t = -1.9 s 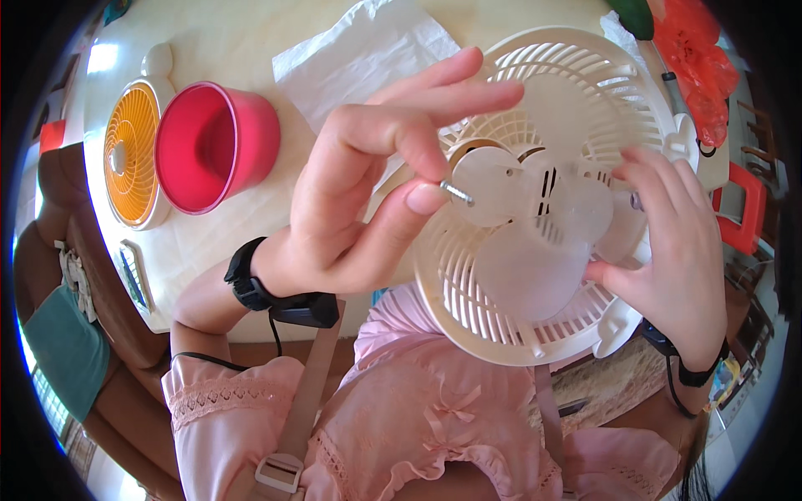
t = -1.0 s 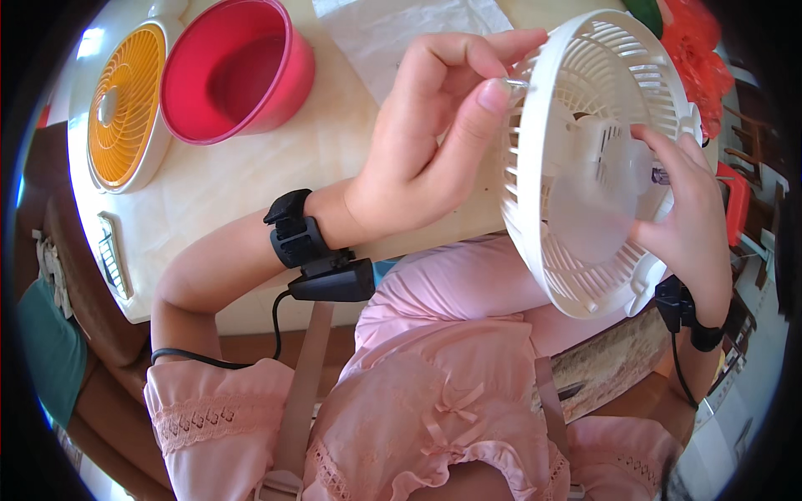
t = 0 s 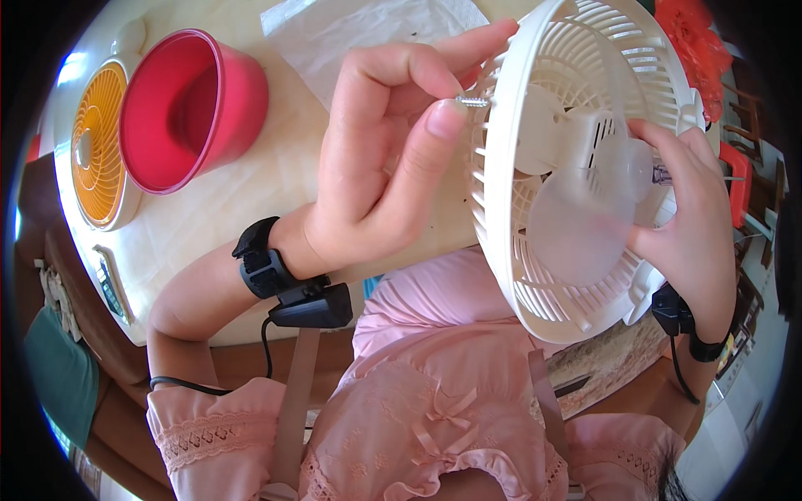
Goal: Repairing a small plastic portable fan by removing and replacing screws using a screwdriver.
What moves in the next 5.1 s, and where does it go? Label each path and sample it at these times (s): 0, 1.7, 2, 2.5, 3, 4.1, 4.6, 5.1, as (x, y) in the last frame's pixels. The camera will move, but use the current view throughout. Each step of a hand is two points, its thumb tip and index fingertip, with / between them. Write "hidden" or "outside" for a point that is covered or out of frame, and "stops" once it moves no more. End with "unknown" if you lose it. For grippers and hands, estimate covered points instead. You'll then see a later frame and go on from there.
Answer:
small white plastic fan: (579, 163) (586, 156) (584, 155) (579, 151) (580, 150) (577, 154) (580, 152) (564, 175)
small silver screw: (472, 101) (433, 137) (395, 164) hidden hidden hidden hidden (540, 184)
screwdriver with purple and red handle: (662, 173) hidden hidden hidden hidden hidden (655, 194) (743, 270)
left hand: (411, 112)/(420, 84) (406, 164)/(389, 115) (408, 183)/(397, 148) (384, 186)/(370, 163) (391, 199)/(371, 185) (407, 209)/(381, 205) (426, 195)/(398, 190) (543, 123)/(467, 40)
right hand: (617, 218)/(638, 128) (620, 216)/(627, 117) (627, 223)/(630, 126) (635, 217)/(632, 131) (638, 220)/(634, 130) (641, 223)/(637, 132) (639, 226)/(636, 131) (687, 278)/(733, 187)

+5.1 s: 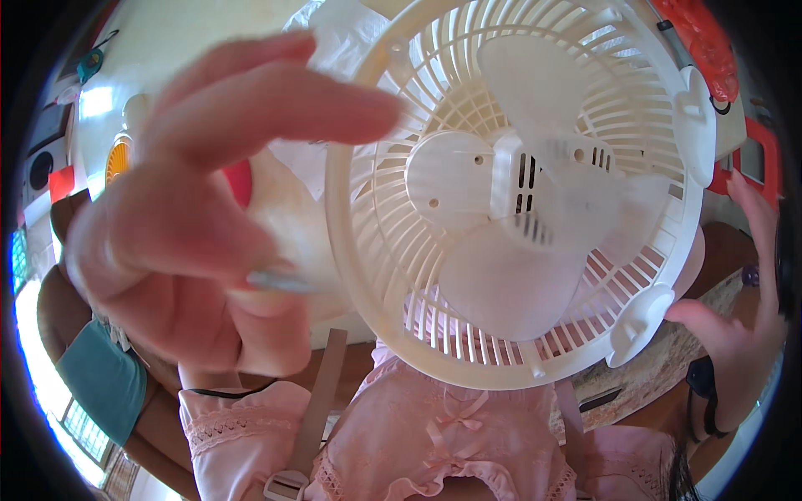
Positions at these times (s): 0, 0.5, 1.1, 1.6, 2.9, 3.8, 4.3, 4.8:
small white plastic fan: (520, 190) (489, 219) (512, 182) (511, 175) (507, 173) (504, 171) (511, 169) (516, 175)
screwdriver with purple and red handle: (751, 274) (594, 219) (599, 191) (600, 191) hidden (609, 185) stops
left hand: (234, 267)/(230, 205) (392, 215)/(422, 192) (398, 133)/(437, 113) (425, 126)/(452, 110) (423, 136)/(448, 116) (410, 138)/(445, 109) (428, 138)/(459, 109) (460, 144)/(496, 115)
right hand: (683, 288)/(729, 167) (580, 281)/(563, 158) (589, 239)/(567, 133) (595, 232)/(573, 132) unknown

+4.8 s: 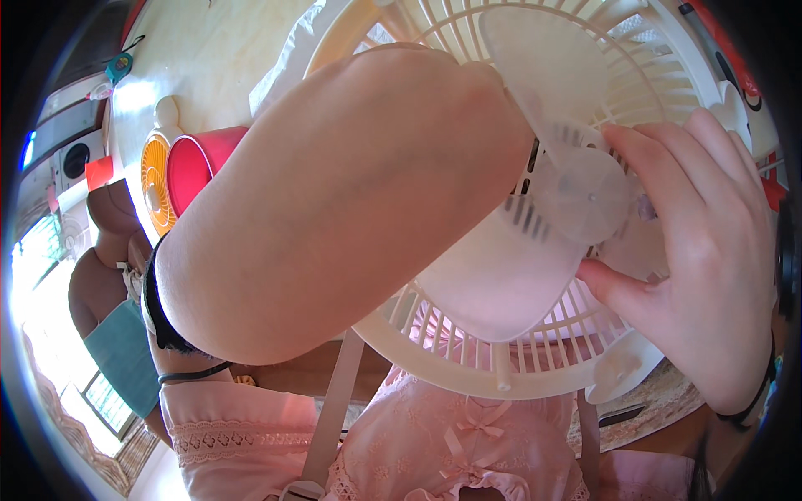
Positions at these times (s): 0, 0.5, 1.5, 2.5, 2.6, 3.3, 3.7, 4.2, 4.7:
small white plastic fan: (544, 185) (535, 196) (535, 171) (534, 172) (533, 172) (537, 172) (534, 171) (539, 183) (558, 185)
screwdriver with purple and red handle: (647, 207) (635, 214) hidden (638, 205) (638, 205) (638, 208) (636, 204) (645, 208) (659, 223)
left hand: (477, 148)/(520, 115) (459, 158)/(495, 133) (461, 138)/(461, 117) (458, 122)/(469, 105) (458, 122)/(468, 104) (467, 132)/(467, 112) (454, 127)/(455, 110) (451, 139)/(460, 125) (463, 158)/(479, 131)
right hand: (622, 252)/(626, 141) (620, 265)/(616, 155) unknown

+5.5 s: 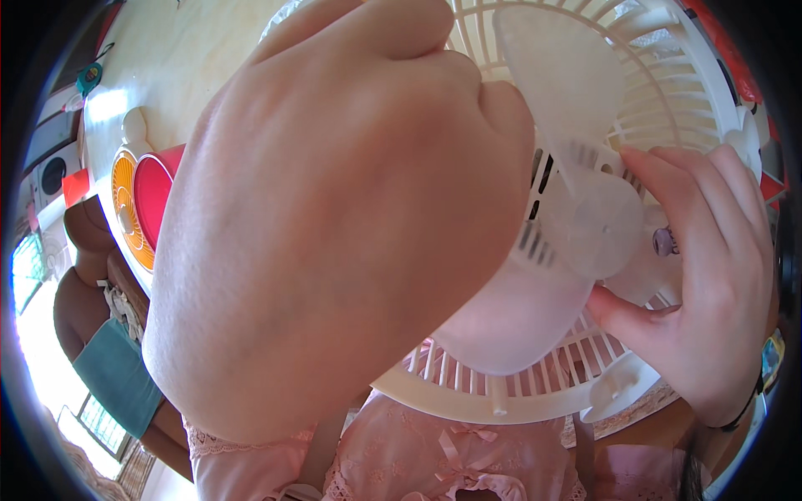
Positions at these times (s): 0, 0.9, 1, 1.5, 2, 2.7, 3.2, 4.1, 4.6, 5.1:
left hand: (431, 142)/(460, 114) (456, 143)/(468, 121) (472, 141)/(488, 118) (448, 149)/(481, 119) (427, 151)/(454, 125) (499, 159)/(532, 133) (457, 151)/(496, 123) (481, 138)/(496, 114) (459, 139)/(473, 116) (458, 143)/(479, 118)

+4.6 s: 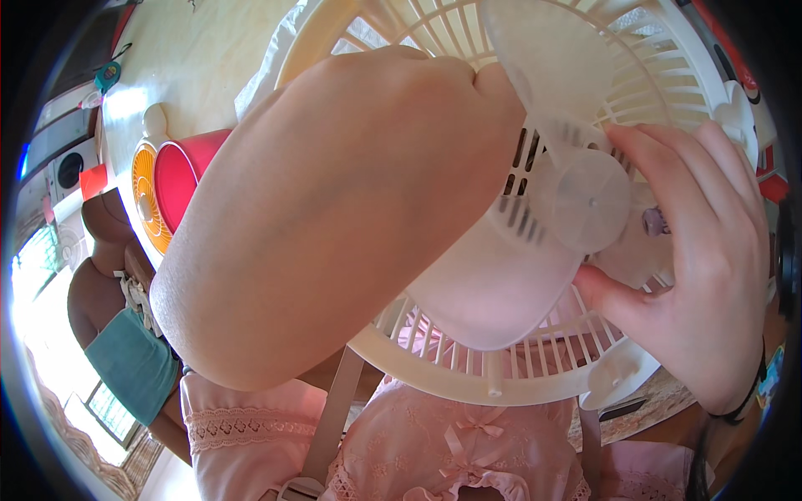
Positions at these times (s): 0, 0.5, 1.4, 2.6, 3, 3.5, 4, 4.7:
screwdriver with purple and red handle: (655, 220) (657, 217) (652, 221) hidden (655, 222) (651, 219) (647, 216) (639, 199)
left hand: (453, 124)/(464, 102) (453, 128)/(470, 105) (446, 125)/(481, 105) (466, 131)/(490, 108) (471, 124)/(497, 104) (445, 116)/(461, 93) (430, 126)/(447, 98) (396, 153)/(461, 104)

